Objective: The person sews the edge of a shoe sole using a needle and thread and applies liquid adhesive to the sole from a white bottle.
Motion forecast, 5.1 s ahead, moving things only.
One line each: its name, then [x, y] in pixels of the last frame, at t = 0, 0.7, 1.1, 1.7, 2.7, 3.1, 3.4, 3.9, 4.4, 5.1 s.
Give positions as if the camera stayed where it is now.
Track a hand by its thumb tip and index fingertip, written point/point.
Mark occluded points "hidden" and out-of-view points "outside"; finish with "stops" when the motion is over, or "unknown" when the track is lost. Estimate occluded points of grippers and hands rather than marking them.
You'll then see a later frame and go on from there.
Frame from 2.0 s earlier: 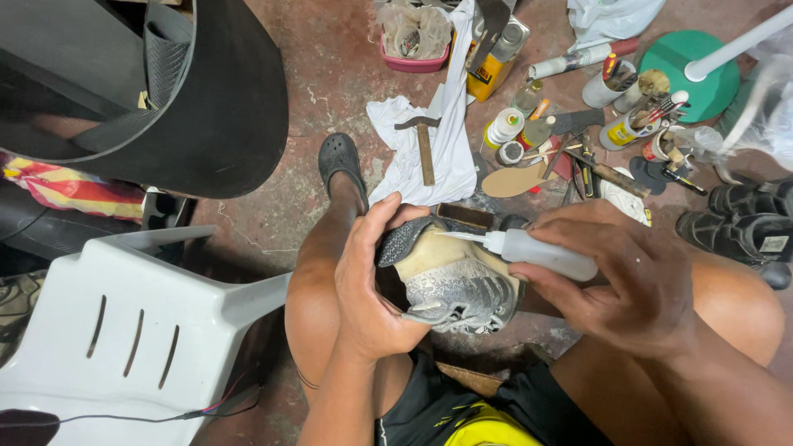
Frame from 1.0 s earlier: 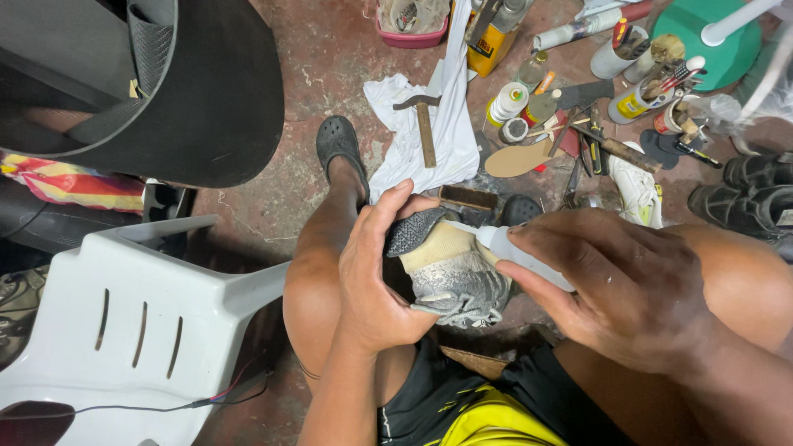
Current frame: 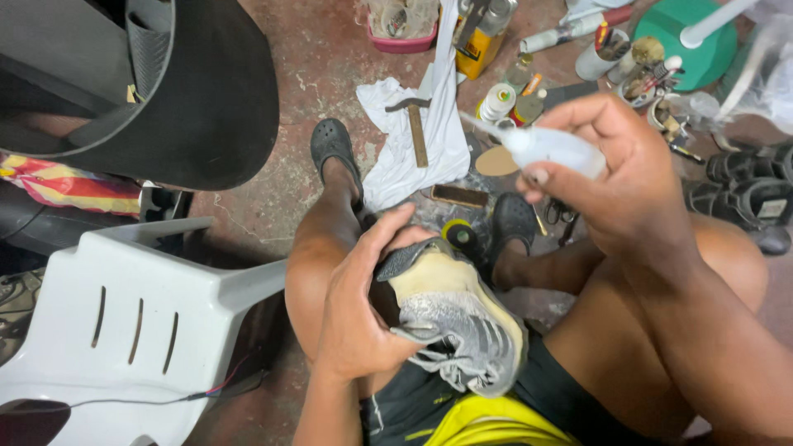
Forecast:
gray knit sneaker with black sole: [454, 316] [446, 383] [431, 378] [419, 379] [424, 397] [425, 395] [421, 394] [428, 397] [443, 397] [401, 322]
white glue squeeze bottle: [551, 150] [517, 309] [458, 304] [398, 303] [375, 358] [380, 355] [382, 355] [401, 329] hidden [771, 115]
left hand: [449, 319]/[403, 211] [422, 356]/[381, 269] [412, 345]/[372, 282] [413, 347]/[367, 284] [420, 362]/[382, 286] [418, 364]/[368, 289] [414, 357]/[357, 288] [415, 360]/[369, 292] [413, 381]/[366, 297] [345, 304]/[353, 257]
right hand: [535, 169]/[546, 128] [505, 248]/[493, 212] [471, 260]/[462, 226] [417, 288]/[418, 252] [412, 316]/[411, 273] [410, 314]/[411, 274] [412, 319]/[413, 275] [435, 273]/[428, 239] outside [636, 174]/[648, 163]

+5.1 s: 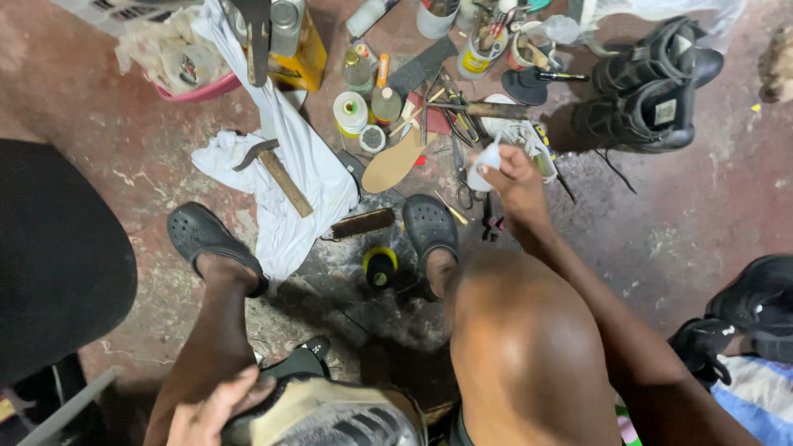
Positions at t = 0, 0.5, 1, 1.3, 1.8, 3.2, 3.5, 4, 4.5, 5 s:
gray knit sneaker with black sole: [332, 416] [325, 377] [315, 319] [320, 358] outside outside outside outside outside outside
white glue squeeze bottle: [487, 165] [380, 56] [367, 131] [356, 194] stops
left hand: [262, 433]/[252, 377] [291, 371]/[256, 333] [279, 325]/[231, 293] [301, 349]/[246, 310] outside outside outside outside outside outside
right hand: [483, 167]/[487, 152] [408, 68]/[419, 62] [432, 72]/[434, 70] [463, 154]/[460, 149] [474, 318]/[455, 303] outside outside outside outside outside

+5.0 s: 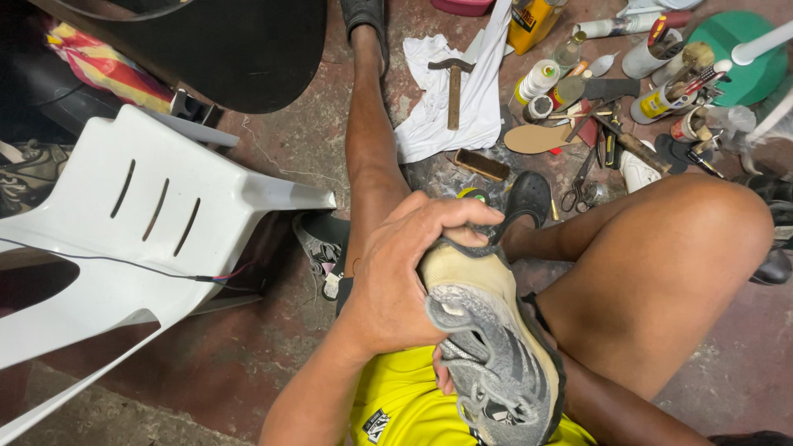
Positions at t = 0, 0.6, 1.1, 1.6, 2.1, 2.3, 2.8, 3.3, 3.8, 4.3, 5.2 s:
gray knit sneaker with black sole: [491, 339] [486, 335] [467, 288] [446, 265] [466, 279] [464, 274] [434, 218] [424, 215] [418, 212] [438, 206] [473, 245]
small sewing awl with brass-colored handle: [554, 208] [554, 208] [554, 208] [554, 208] [554, 208] [554, 208] [554, 208] [554, 208] [550, 224] [545, 240] [545, 268]
left hand: [493, 303]/[486, 222] [475, 284]/[478, 209] [438, 253]/[395, 184] [416, 249]/[425, 238] [487, 256]/[450, 264] [474, 253]/[462, 245] [421, 225]/[418, 212] [417, 231]/[412, 227] [405, 220]/[406, 224] [412, 206]/[413, 207] [474, 236]/[480, 230]
right hand: [521, 316]/[442, 359] [553, 319]/[456, 328] [516, 346]/[481, 266] [463, 332]/[467, 260] [491, 317]/[465, 278] [487, 318]/[457, 274] [789, 240]/[791, 219] [614, 228]/[611, 229] [552, 222]/[556, 217] [544, 234]/[547, 224] [738, 249]/[728, 238]

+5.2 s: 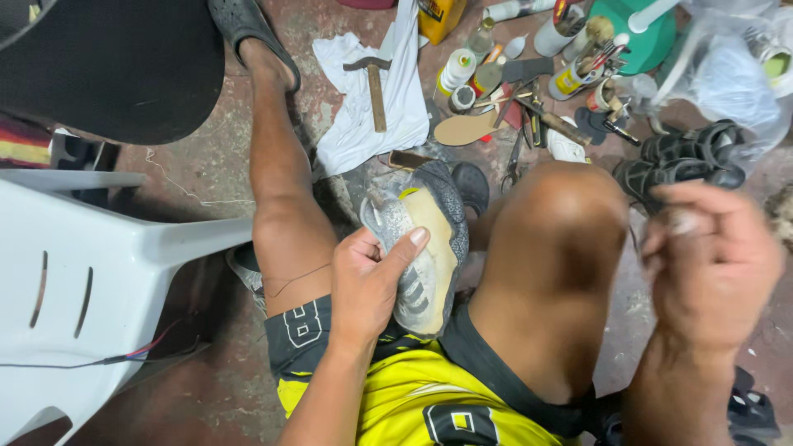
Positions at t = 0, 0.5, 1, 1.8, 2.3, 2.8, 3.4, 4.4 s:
gray knit sneaker with black sole: [421, 248] [424, 306] [426, 303] [468, 298] [470, 299] [474, 304] stops
small sewing awl with brass-colored handle: [501, 248] [498, 331] [504, 336] [592, 335] [580, 329] hidden hidden hidden
left hand: [420, 239]/[426, 230] [403, 307]/[414, 281] [415, 316]/[419, 288] [484, 323]/[474, 304] [496, 330]/[483, 308] [500, 339]/[482, 318] [496, 346]/[478, 325] [498, 338]/[479, 334]
right hand: [672, 213]/[661, 203] [500, 326]/[477, 303] [506, 331]/[485, 308] [560, 322]/[531, 305] [566, 322]/[536, 304] [577, 326]/[547, 311] [585, 337]/[554, 311] [564, 336]/[564, 331]

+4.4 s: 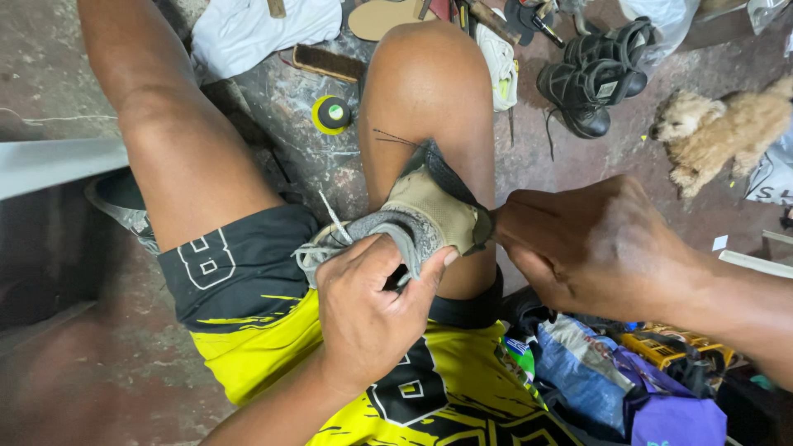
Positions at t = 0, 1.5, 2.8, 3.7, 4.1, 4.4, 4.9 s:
gray knit sneaker with black sole: [419, 217] [417, 222] [405, 229] [409, 219] [415, 221] [412, 218] [411, 230]
left hand: [445, 252]/[423, 251] [380, 262]/[386, 251] [403, 258]/[419, 250] [392, 261]/[390, 281] [395, 259]/[392, 280] [394, 255]/[388, 281] [383, 284]/[386, 277]
right hand: [510, 242]/[510, 237] [508, 236]/[505, 225] [512, 262]/[483, 247] [510, 247]/[511, 236] [494, 232]/[516, 234] [486, 233]/[526, 229] [508, 245]/[517, 230]

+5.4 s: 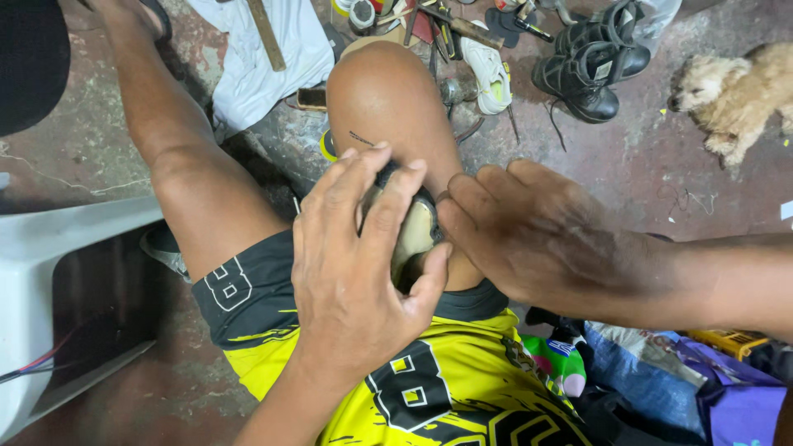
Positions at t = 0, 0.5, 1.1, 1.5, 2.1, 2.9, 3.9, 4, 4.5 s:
gray knit sneaker with black sole: [403, 229] [400, 218] [406, 222] [408, 208] [409, 208] [398, 191] [389, 196] stops
small sewing awl with brass-colored handle: hidden hidden [486, 207] [480, 219] [502, 199] [510, 189] [477, 191] [472, 195] [455, 223]
black sewing thread: [362, 139] [362, 139] [457, 211] [456, 222] [438, 224] [454, 204] [385, 270] [369, 279] [333, 264]
left hand: [435, 246]/[413, 164] [441, 239]/[424, 173] [443, 245]/[416, 173] [453, 251]/[453, 190] [409, 228]/[410, 178] [463, 212]/[454, 188] [382, 286]/[387, 260] [363, 292]/[362, 266] [332, 276]/[324, 242]
right hand: [470, 247]/[462, 216] [470, 228]/[465, 201] [492, 209]/[524, 187] [483, 210]/[511, 195] [460, 220]/[458, 221] [467, 213]/[473, 209] [436, 202]/[416, 185] [429, 206]/[409, 189] [411, 224]/[403, 195]

